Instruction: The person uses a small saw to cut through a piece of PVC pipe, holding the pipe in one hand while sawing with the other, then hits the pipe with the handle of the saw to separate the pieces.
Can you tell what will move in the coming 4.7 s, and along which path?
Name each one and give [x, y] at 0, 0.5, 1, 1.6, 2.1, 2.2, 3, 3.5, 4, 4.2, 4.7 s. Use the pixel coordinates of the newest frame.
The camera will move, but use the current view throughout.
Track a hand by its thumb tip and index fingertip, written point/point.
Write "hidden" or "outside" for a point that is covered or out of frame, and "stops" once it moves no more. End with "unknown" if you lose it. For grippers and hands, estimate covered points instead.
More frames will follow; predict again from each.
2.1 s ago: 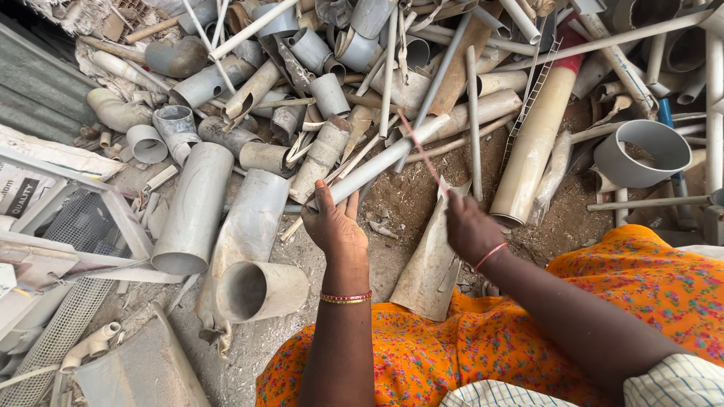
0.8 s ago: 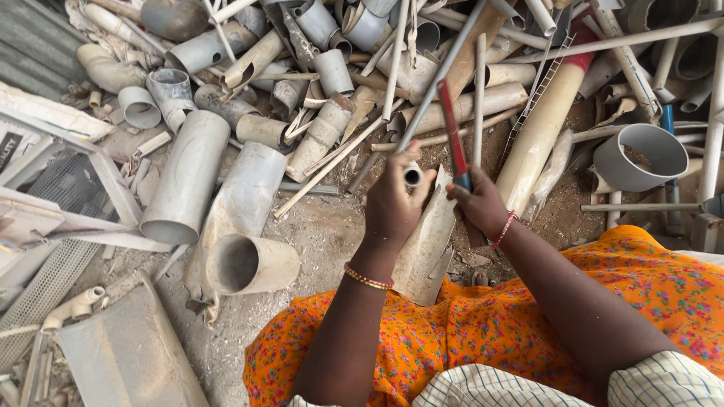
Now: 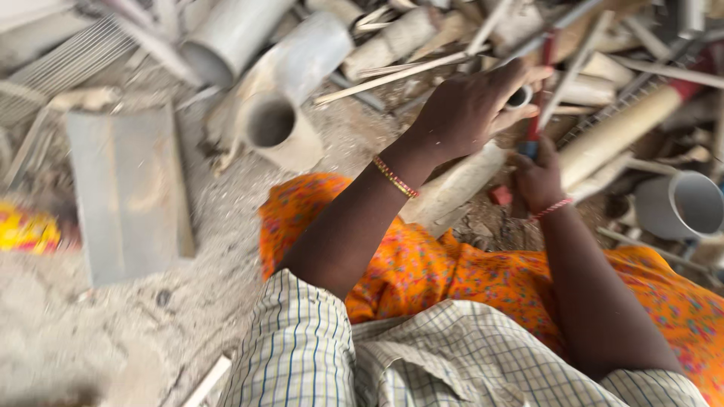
red saw blade with blue taped handle: [540, 113] [541, 125] [542, 135] [481, 197] [486, 181] [492, 158] [559, 61] outside [414, 112] [542, 61] [538, 71]
split cream PVC pipe piece: [458, 187] [458, 187] [458, 187] [458, 187] [458, 187] [465, 155] [510, 145] [477, 27] [460, 28] [463, 18] [456, 17]
left hand: [530, 113]/[535, 72] [124, 310]/[96, 313] [56, 277]/outside [437, 160]/[428, 137] [445, 165]/[434, 133] [452, 183]/[437, 165] [483, 141]/[471, 145] [368, 55]/[373, 66] [353, 63]/[374, 89] [335, 67]/[347, 63] [401, 81]/[393, 91]
right hand: [510, 155]/[519, 138] [490, 161]/[491, 169] [519, 170]/[532, 157] [462, 218]/[470, 226] [466, 210]/[474, 214] [470, 189]/[475, 196] [532, 117]/[533, 116] [601, 87]/[680, 61] [452, 170]/[459, 131] [530, 122]/[560, 93] [508, 128]/[527, 112]

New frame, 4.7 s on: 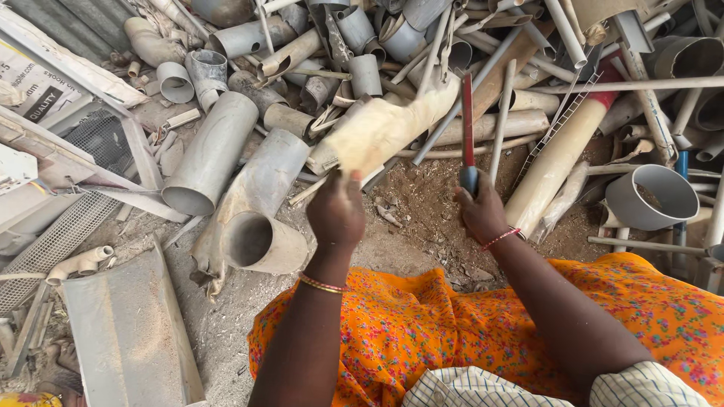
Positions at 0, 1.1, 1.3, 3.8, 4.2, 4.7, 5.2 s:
red saw blade with blue taped handle: [468, 141] [465, 125] [464, 121] [475, 151] [459, 149] [419, 158] [402, 113]
split cream PVC pipe piece: [385, 127] [398, 134] [393, 131] hidden hidden hidden hidden
left hand: [356, 171]/[352, 177] [377, 184]/[380, 177] [368, 183]/[377, 169] unknown
right hand: [455, 189]/[469, 173] [450, 208]/[460, 161] [448, 203]/[460, 157] [464, 160]/[466, 153] [454, 200]/[461, 180] [431, 185]/[436, 179] [417, 126]/[423, 128]

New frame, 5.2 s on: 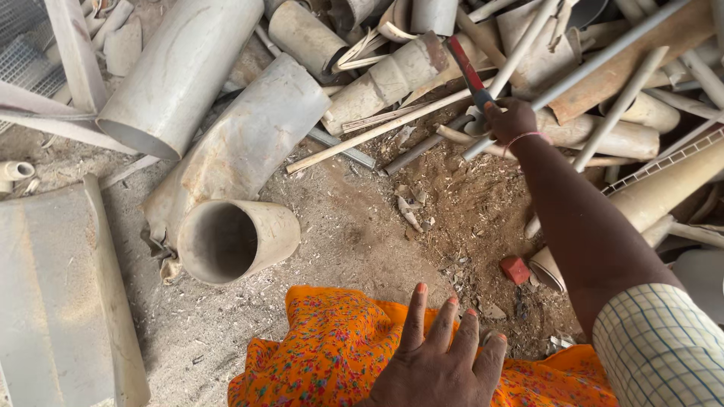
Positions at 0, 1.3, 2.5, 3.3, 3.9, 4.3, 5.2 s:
red saw blade with blue taped handle: [471, 77] [429, 138] [596, 163] [581, 196] [431, 217] [435, 220] [410, 233]
stained PVC pipe with grey coupling: [387, 81] [369, 132] [495, 210] [417, 237] [377, 247] [366, 228] [367, 246]
left hand: [490, 372]/[490, 335] [491, 390]/[491, 352] [361, 164]/[333, 147] [422, 237]/[399, 162] [379, 262]/[354, 169] [363, 241]/[309, 154] [352, 274]/[317, 179]
right hand: [486, 106]/[491, 108] [394, 187]/[406, 190] [600, 249]/[568, 231] [531, 237]/[529, 233] [454, 276]/[439, 262] [429, 291]/[450, 264] [423, 288]/[438, 255]

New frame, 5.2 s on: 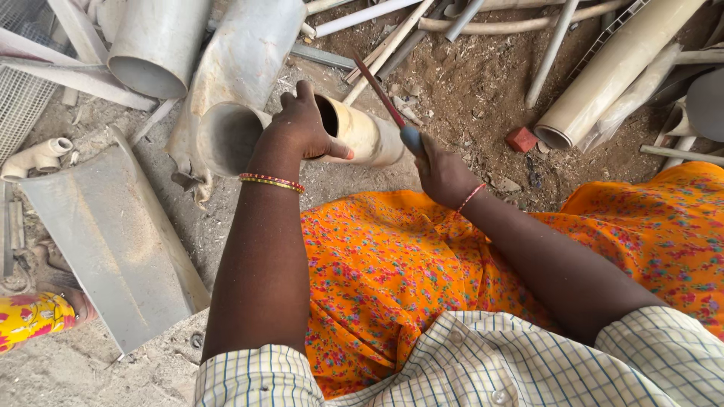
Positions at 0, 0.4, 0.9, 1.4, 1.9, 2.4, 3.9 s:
red saw blade with blue taped handle: [391, 110] [394, 100] [416, 52] [474, 29] [457, 37] [453, 41] [410, 70]
stained PVC pipe with grey coupling: [358, 133] [356, 138] [363, 126] [361, 116] [356, 120] stops
left hand: [348, 155]/[298, 81] [346, 161]/[300, 79] [351, 150]/[311, 73] [350, 139]/[331, 64] [338, 149]/[318, 74] [338, 154]/[326, 77] [330, 153]/[325, 69]
right hand: [415, 157]/[422, 125] [419, 150]/[426, 121] [431, 129]/[444, 93] [463, 92]/[489, 48] [449, 105]/[463, 85] [432, 118]/[449, 99] [420, 125]/[432, 121]

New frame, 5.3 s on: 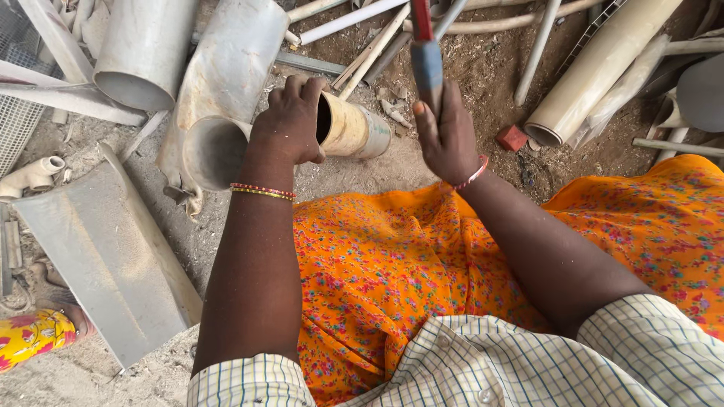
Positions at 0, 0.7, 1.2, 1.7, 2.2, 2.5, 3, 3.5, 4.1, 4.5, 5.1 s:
red saw blade with blue taped handle: [423, 34] [399, 108] [415, 58] [463, 28] [464, 47] [466, 25] [487, 33] [396, 104] [404, 67] [392, 70] [431, 51]
left hand: [321, 158]/[319, 81] [316, 161]/[318, 80] [317, 161]/[319, 78] [300, 149]/[323, 82] [297, 148]/[315, 80] [297, 146]/[317, 84] [299, 139]/[319, 80] stops
right hand: [421, 114]/[432, 108] [403, 146]/[416, 142] [416, 122]/[428, 116] [433, 101]/[435, 102] [424, 116]/[428, 117] [437, 95]/[440, 100] [432, 112]/[436, 111] [405, 136]/[420, 130] [411, 129]/[424, 123] [403, 132]/[416, 129] [413, 129]/[427, 123]

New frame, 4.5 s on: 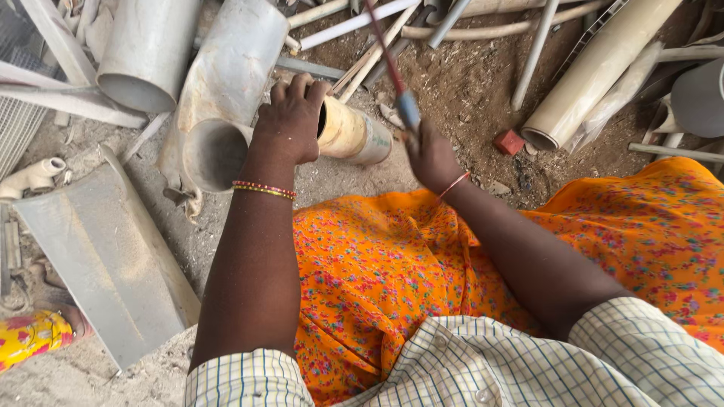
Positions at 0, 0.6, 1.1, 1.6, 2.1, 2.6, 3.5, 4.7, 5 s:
red saw blade with blue taped handle: [394, 77] [431, 59] [380, 131] [381, 111] [398, 92] [415, 67] [392, 120] [390, 83] [369, 124]
stained PVC pipe with grey coupling: [351, 132] [354, 132] [347, 131] [351, 135] [353, 137] [356, 132] [354, 132] [324, 130] [321, 126]
left hand: [304, 145]/[322, 89] [308, 142]/[324, 88] [305, 151]/[322, 86] [307, 145]/[325, 89] [307, 146]/[329, 92] [319, 150]/[336, 85] [343, 146]/[340, 83] [327, 135]/[264, 80] [322, 132]/[259, 83]
right hand: [405, 137]/[417, 134] [414, 134]/[428, 128] [400, 151]/[415, 144] [399, 153]/[412, 150] [412, 144]/[428, 134] [415, 139]/[429, 137] [407, 163]/[411, 170] [400, 144]/[413, 137] [390, 160]/[403, 151]

